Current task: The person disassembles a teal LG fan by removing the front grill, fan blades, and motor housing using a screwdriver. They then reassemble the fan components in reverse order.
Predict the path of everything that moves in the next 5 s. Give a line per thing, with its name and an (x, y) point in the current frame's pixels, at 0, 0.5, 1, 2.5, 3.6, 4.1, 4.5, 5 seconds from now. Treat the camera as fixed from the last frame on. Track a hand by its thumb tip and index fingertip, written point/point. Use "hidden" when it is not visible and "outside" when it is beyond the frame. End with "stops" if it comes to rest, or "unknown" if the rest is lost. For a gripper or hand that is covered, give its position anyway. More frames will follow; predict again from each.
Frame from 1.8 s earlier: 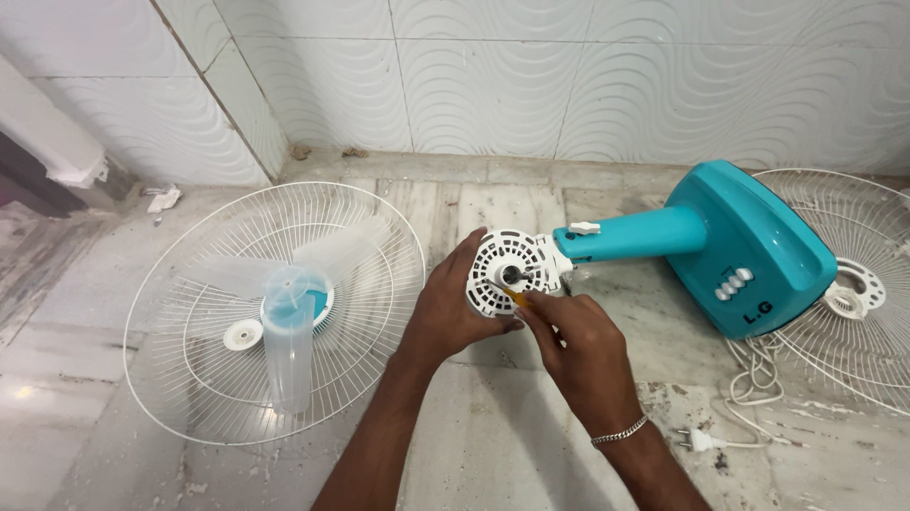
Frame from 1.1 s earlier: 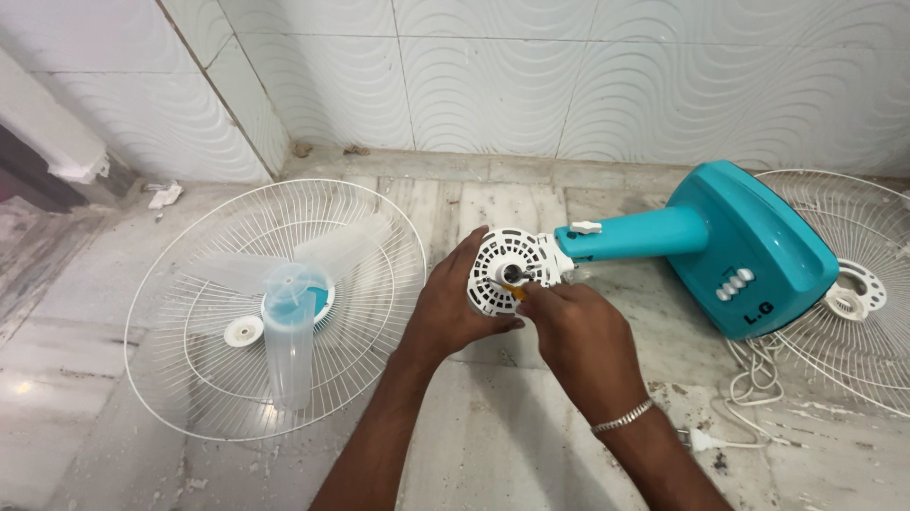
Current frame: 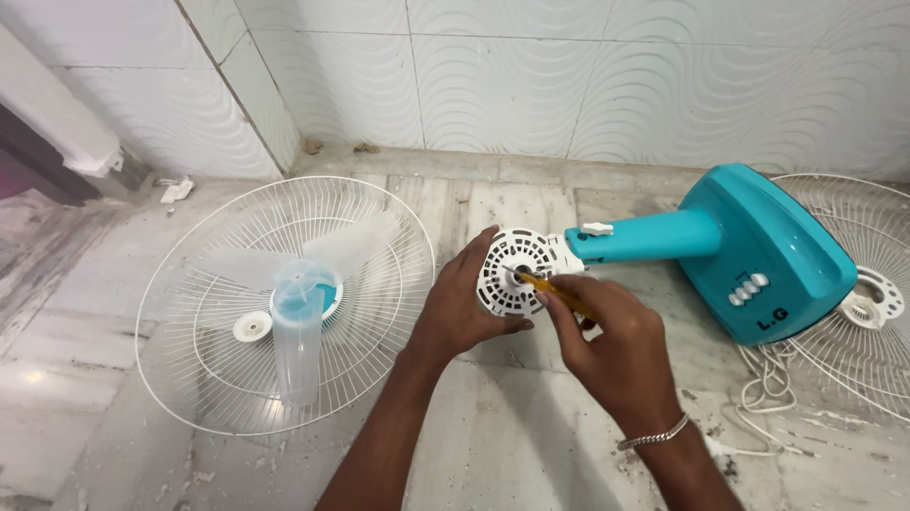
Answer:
yellow-handled screwdriver: (549, 290) (545, 311) (543, 308) (549, 296) (540, 311) (529, 293) (522, 279) (543, 309)
right hand: (546, 299)/(555, 284) (529, 311)/(539, 295) (529, 313)/(538, 295) (546, 311)/(557, 286) (523, 311)/(536, 294) (526, 306)/(516, 302) (563, 299)/(530, 277) (534, 317)/(540, 295)

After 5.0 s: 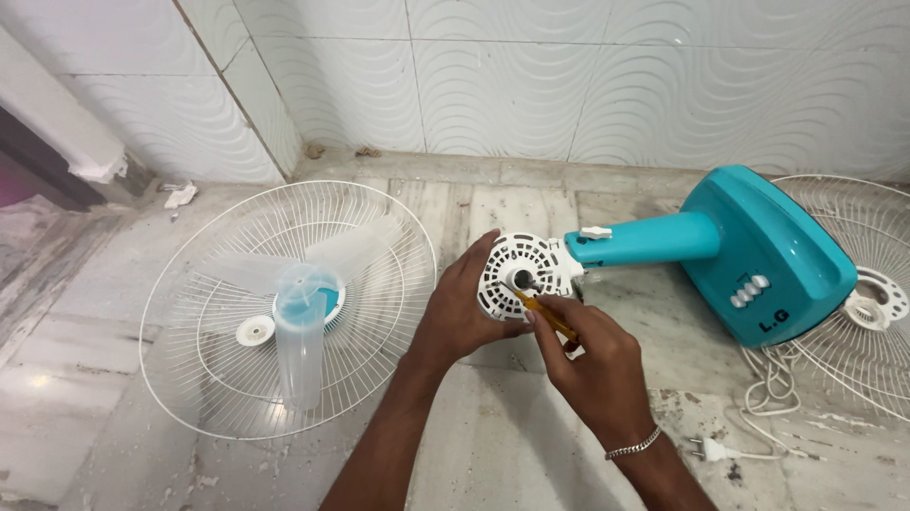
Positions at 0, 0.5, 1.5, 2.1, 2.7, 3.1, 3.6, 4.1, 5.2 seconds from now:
yellow-handled screwdriver: (543, 312) (540, 315) (540, 286) (540, 315) (537, 303) (544, 294) (554, 281) (544, 309) (535, 292)
right hand: (534, 320)/(540, 298) (529, 319)/(536, 300) (557, 307)/(546, 283) (529, 320)/(539, 304) (525, 310)/(535, 296) (537, 314)/(520, 298) (550, 294)/(559, 268) (533, 316)/(542, 295) (519, 314)/(514, 310)

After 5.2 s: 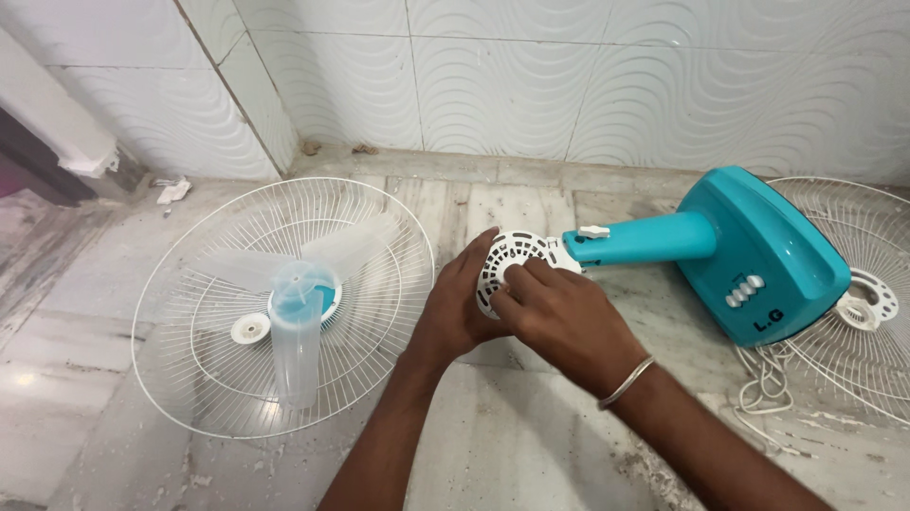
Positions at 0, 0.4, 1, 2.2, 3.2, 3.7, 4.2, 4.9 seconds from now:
yellow-handled screwdriver: (535, 292) (532, 285) (545, 312) (530, 307) (640, 364) (582, 319) (532, 309) hidden
right hand: (519, 313)/(514, 309) (544, 307)/(541, 278) (532, 316)/(541, 298) (574, 326)/(542, 307) (631, 377)/(641, 351) (579, 335)/(587, 306) (527, 321)/(531, 295) (538, 303)/(510, 283)

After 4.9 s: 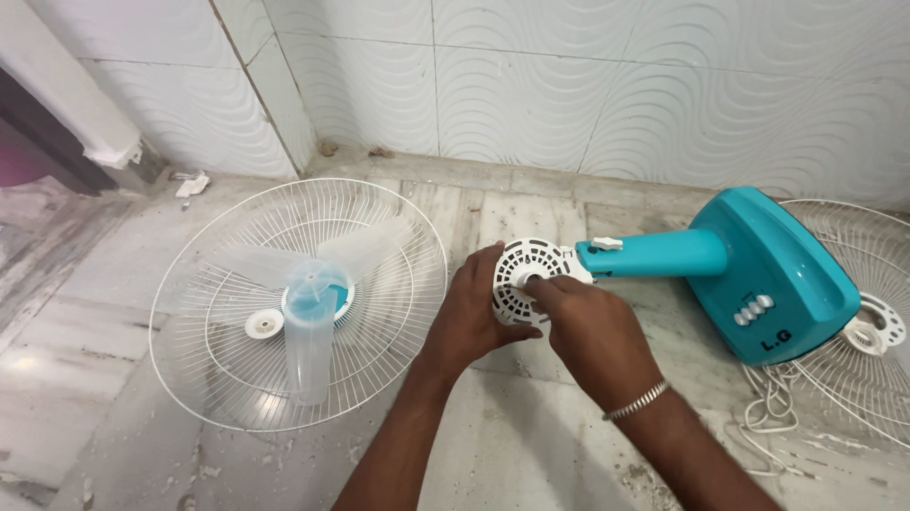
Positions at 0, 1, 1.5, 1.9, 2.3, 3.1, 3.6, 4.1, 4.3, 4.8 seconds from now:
yellow-handled screwdriver: hidden (549, 309) (549, 306) (531, 297) (533, 290) (536, 278) (563, 312) (552, 310) (541, 299) hidden
right hand: (556, 310)/(529, 289) (542, 321)/(551, 297) (546, 318)/(550, 297) (540, 309)/(528, 293) (533, 312)/(528, 306) (570, 302)/(537, 284) (551, 319)/(560, 298) (545, 322)/(554, 302) (550, 319)/(547, 297) (526, 292)/(512, 271)

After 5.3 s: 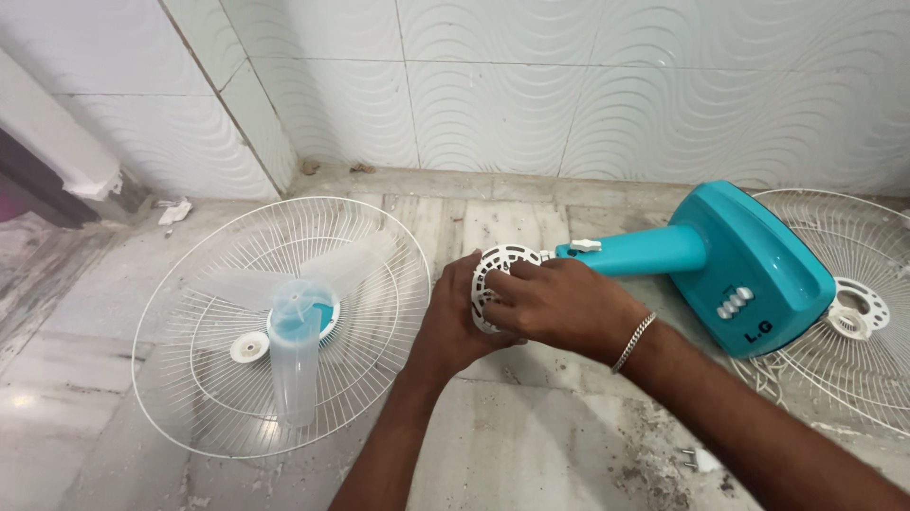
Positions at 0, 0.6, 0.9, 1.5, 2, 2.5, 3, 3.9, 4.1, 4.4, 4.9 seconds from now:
yellow-handled screwdriver: hidden (588, 364) (638, 381) (647, 376) (643, 403) stops
right hand: (515, 315)/(502, 310) (622, 398)/(606, 367) (654, 406)/(647, 378) (647, 393)/(663, 387) (652, 406)/(671, 394) (635, 367)/(646, 359) (580, 364)/(584, 342) (493, 302)/(499, 293) (493, 305)/(497, 295) (492, 307)/(500, 293) (490, 300)/(492, 280)

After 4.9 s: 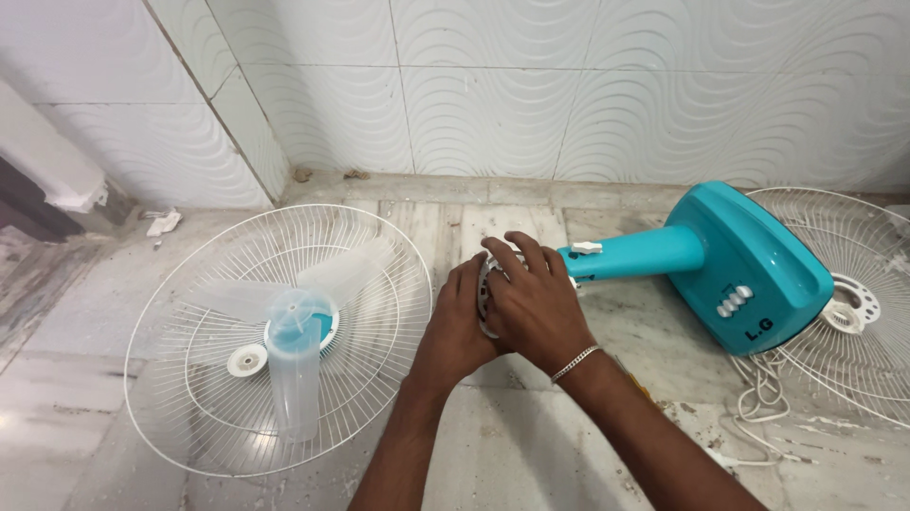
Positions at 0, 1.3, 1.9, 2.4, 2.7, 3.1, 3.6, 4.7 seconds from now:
small metal screw: hidden (687, 323) (743, 351) outside outside outside outside hidden
left hand: (526, 342)/(480, 255) (531, 336)/(485, 250) (540, 340)/(488, 250) (539, 328)/(507, 253) stops
right hand: (495, 301)/(496, 280) (707, 334)/(695, 323) (767, 352)/(755, 344) outside outside outside outside outside

